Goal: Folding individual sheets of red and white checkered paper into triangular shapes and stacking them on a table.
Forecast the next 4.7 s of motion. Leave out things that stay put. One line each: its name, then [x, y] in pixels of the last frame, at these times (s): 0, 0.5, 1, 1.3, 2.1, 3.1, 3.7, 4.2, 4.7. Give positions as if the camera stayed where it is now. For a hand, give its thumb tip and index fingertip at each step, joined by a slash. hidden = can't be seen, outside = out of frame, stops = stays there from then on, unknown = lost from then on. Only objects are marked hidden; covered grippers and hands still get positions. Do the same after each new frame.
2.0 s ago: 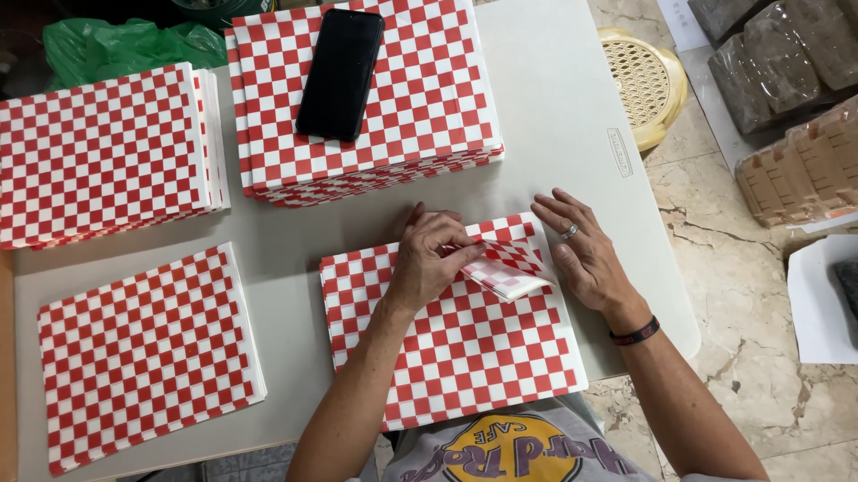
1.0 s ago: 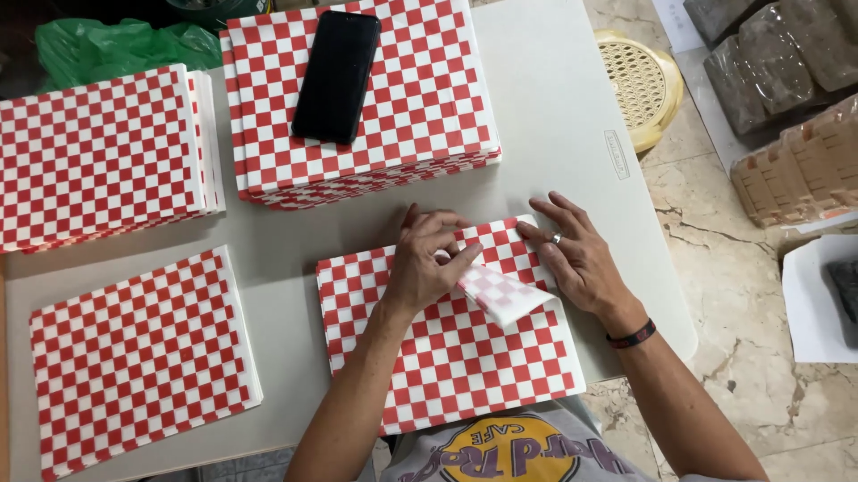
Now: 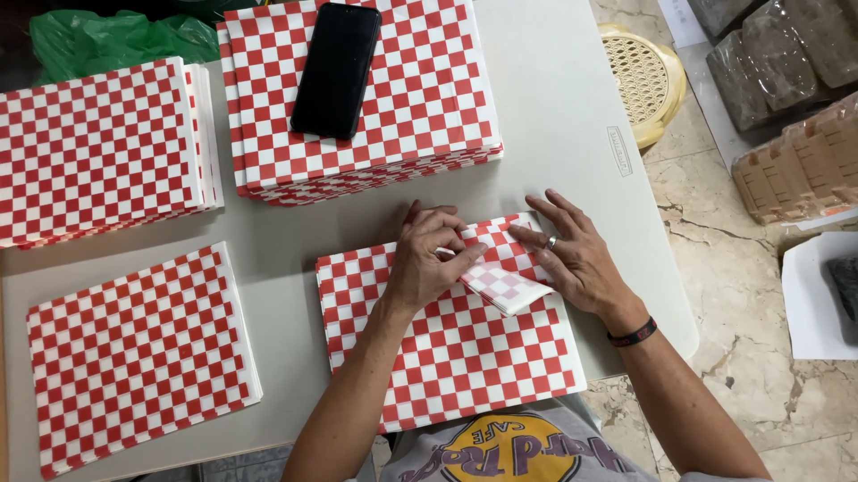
left hand: [483, 251]/[462, 260] [483, 244]/[461, 262] [479, 244]/[459, 266] [482, 248]/[461, 260] [480, 243]/[467, 239] [484, 241]/[462, 260] [480, 239]/[458, 259] [484, 252]/[470, 233] [477, 247]/[477, 243]
right hand: [540, 251]/[511, 228] [545, 244]/[517, 227] [551, 243]/[521, 226] [545, 248]/[514, 230] [567, 237]/[533, 218] [545, 242]/[519, 227] [548, 242]/[522, 228] [568, 240]/[542, 206] [541, 242]/[527, 248]

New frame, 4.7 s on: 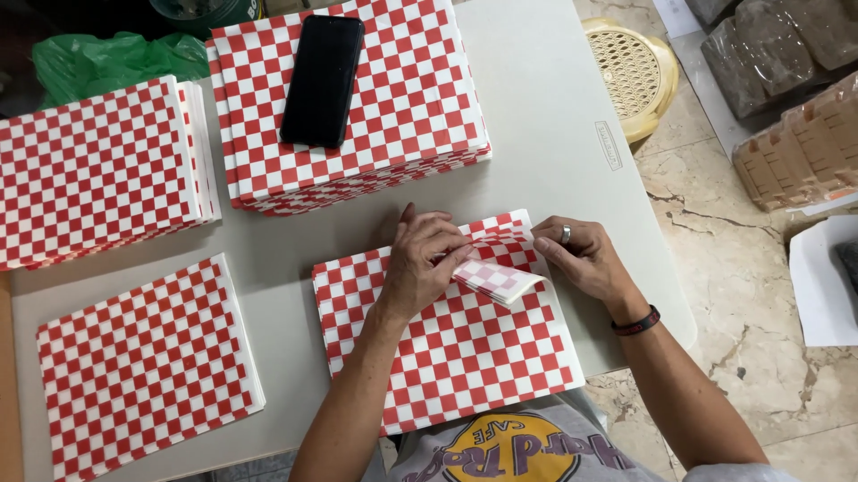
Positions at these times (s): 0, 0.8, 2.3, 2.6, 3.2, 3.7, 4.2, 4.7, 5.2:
left hand: [468, 248]/[468, 244] [465, 248]/[466, 245] [468, 260]/[468, 257] [460, 263]/[462, 259] [437, 230]/[451, 257] [472, 257]/[454, 262] [476, 259]/[465, 248] [468, 259]/[468, 256] [469, 254]/[446, 261]
right hand: [530, 241]/[517, 247] [527, 238]/[516, 253] [525, 252]/[519, 251] [520, 249]/[520, 251] [547, 254]/[519, 229] [540, 247]/[509, 223] [542, 233]/[535, 203] [541, 231]/[536, 199] [533, 240]/[513, 222]

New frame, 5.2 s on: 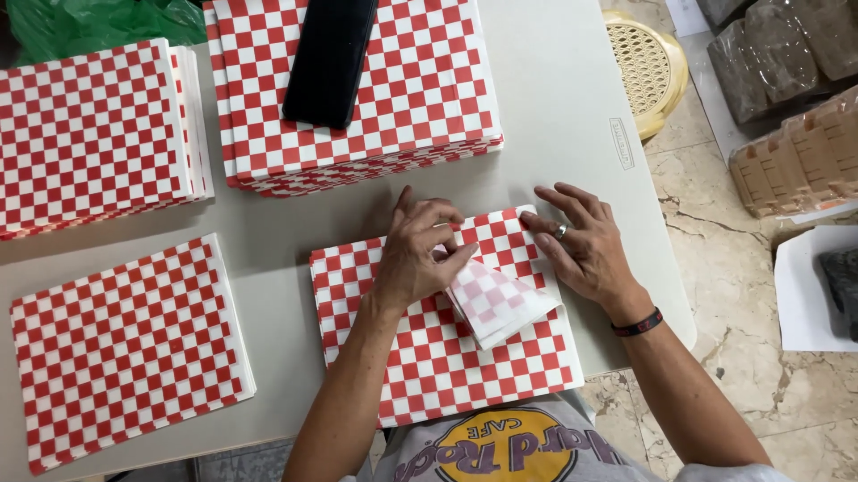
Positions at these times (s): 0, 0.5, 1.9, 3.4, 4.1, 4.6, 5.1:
left hand: [474, 247]/[451, 253] [472, 243]/[445, 265] [469, 249]/[488, 234] [468, 242]/[457, 267] [471, 239]/[458, 262] [473, 245]/[459, 219] [472, 240]/[459, 250]
right hand: [542, 236]/[522, 217] [545, 237]/[523, 217] [550, 237]/[522, 243] [546, 246]/[524, 213] [542, 235]/[519, 223] [547, 233]/[523, 220] [555, 234]/[528, 217]

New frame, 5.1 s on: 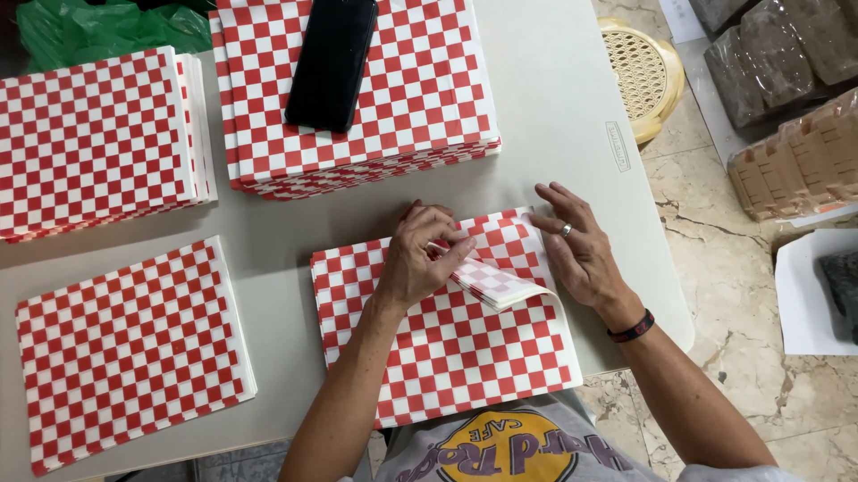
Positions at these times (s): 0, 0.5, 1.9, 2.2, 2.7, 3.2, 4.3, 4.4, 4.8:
left hand: [471, 241]/[459, 251] [474, 241]/[453, 258] [472, 239]/[455, 241] [476, 236]/[452, 257] [476, 231]/[455, 259] [474, 236]/[455, 255] [486, 254]/[488, 239] [487, 254]/[484, 246] [483, 266]/[465, 273]
right hand: [553, 234]/[526, 218] [542, 242]/[516, 225] [559, 232]/[530, 219] [537, 239]/[515, 223] [542, 235]/[520, 225] [542, 234]/[549, 197] [513, 254]/[530, 261] [516, 252]/[530, 259] [520, 247]/[523, 255]

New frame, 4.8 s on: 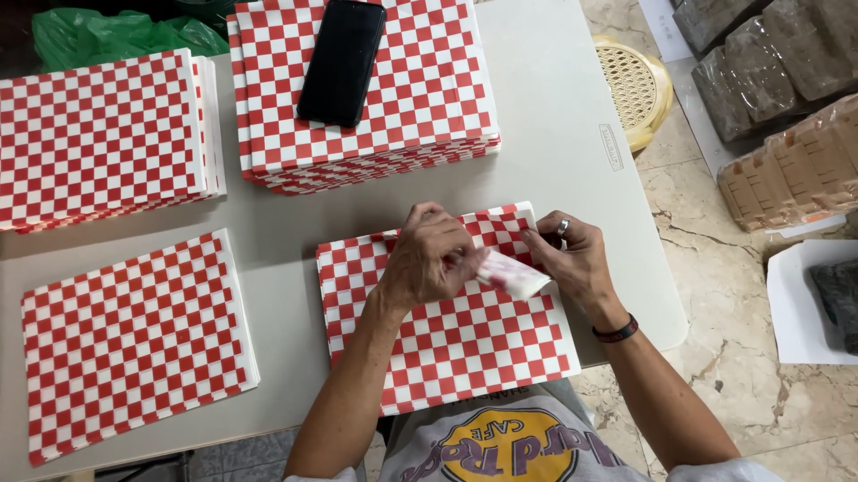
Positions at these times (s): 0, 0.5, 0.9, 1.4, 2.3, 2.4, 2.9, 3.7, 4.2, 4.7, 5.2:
left hand: [484, 255]/[467, 263] [485, 249]/[486, 231] [490, 253]/[491, 239] [496, 255]/[495, 250] [488, 245]/[482, 232] [486, 245]/[480, 228] [488, 252]/[483, 240] [489, 247]/[495, 200] [472, 235]/[469, 258] [474, 239]/[466, 257] [475, 238]/[463, 253]
right hand: [520, 237]/[522, 244] [511, 242]/[522, 247] [509, 250]/[522, 254] [525, 235]/[525, 246] [514, 240]/[521, 248] [510, 242]/[521, 249] [513, 248]/[530, 255] [540, 271]/[516, 256] [524, 237]/[514, 214] [516, 232]/[514, 203] [521, 243]/[519, 206]

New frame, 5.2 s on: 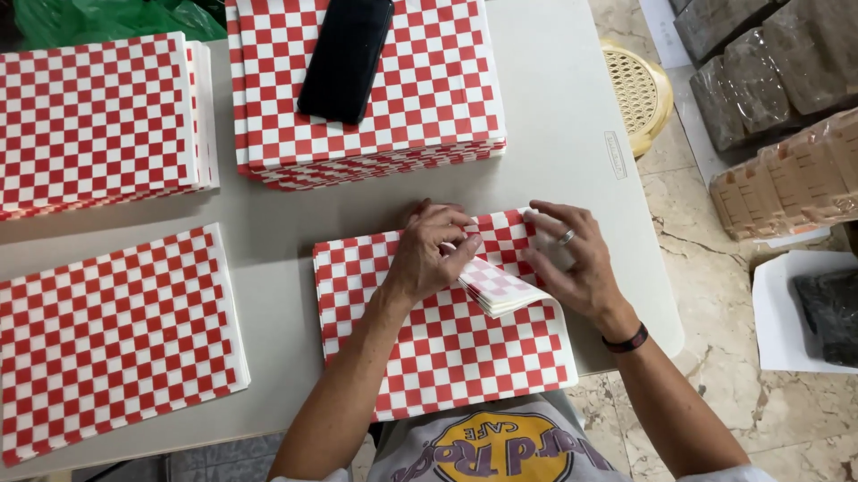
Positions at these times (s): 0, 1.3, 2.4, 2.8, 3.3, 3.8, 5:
left hand: [478, 243]/[466, 258] [495, 261]/[473, 247] [501, 261]/[485, 246] [498, 260]/[489, 257] [502, 262]/[485, 238] [496, 254]/[482, 229] [483, 237]/[485, 202]
right hand: [526, 250]/[526, 212] [515, 247]/[529, 254] [510, 254]/[524, 261] [522, 241]/[524, 248] [515, 251]/[524, 257] [517, 251]/[531, 259] [563, 240]/[518, 247]

